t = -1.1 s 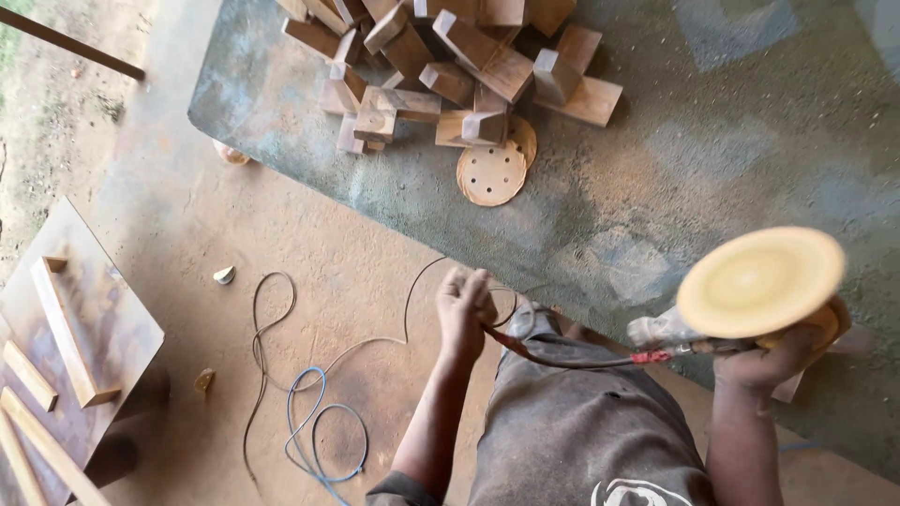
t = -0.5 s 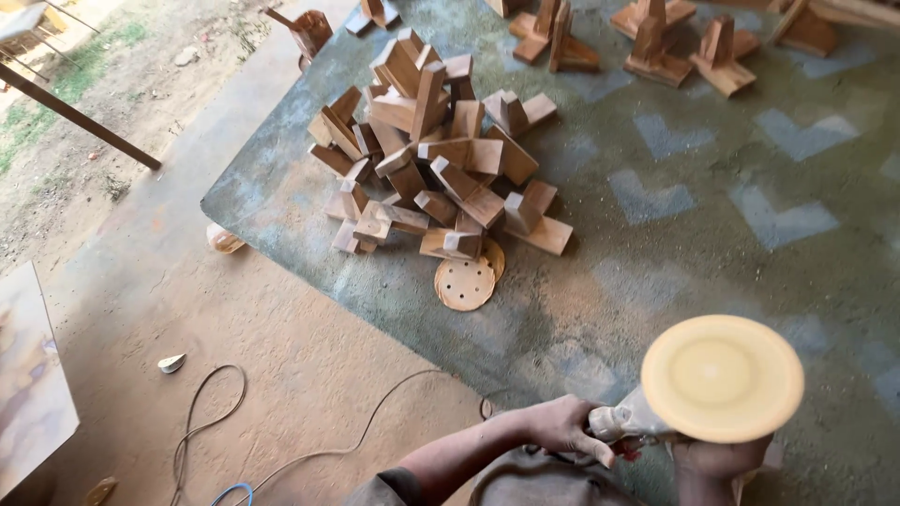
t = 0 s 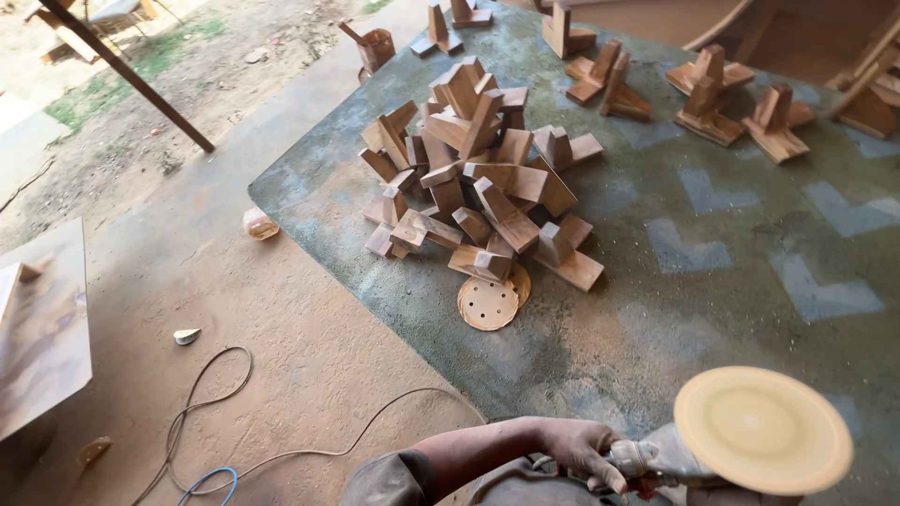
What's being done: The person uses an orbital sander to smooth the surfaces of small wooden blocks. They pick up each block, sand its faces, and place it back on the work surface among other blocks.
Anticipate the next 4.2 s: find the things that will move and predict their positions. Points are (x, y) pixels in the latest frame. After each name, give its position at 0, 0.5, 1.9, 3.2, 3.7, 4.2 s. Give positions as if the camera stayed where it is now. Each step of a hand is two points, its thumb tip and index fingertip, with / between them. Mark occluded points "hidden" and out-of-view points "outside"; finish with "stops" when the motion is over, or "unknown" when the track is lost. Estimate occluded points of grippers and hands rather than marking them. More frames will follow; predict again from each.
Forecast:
orbital sander with yellow disc: (750, 439) (769, 457) (700, 386) hidden hidden hidden
reddish wooden block with upright leg: (592, 74) (592, 74) (592, 74) (592, 74) (588, 75) (609, 100)
left hand: (622, 490)/(627, 484) (631, 505)/(672, 480) (538, 424)/(518, 392) (654, 147)/(640, 105) (635, 66)/(633, 13) (627, 45)/(623, 36)
right hand: (765, 432)/(756, 427) (777, 462)/(755, 453) (688, 361)/(750, 360) (669, 271)/(721, 266) unknown

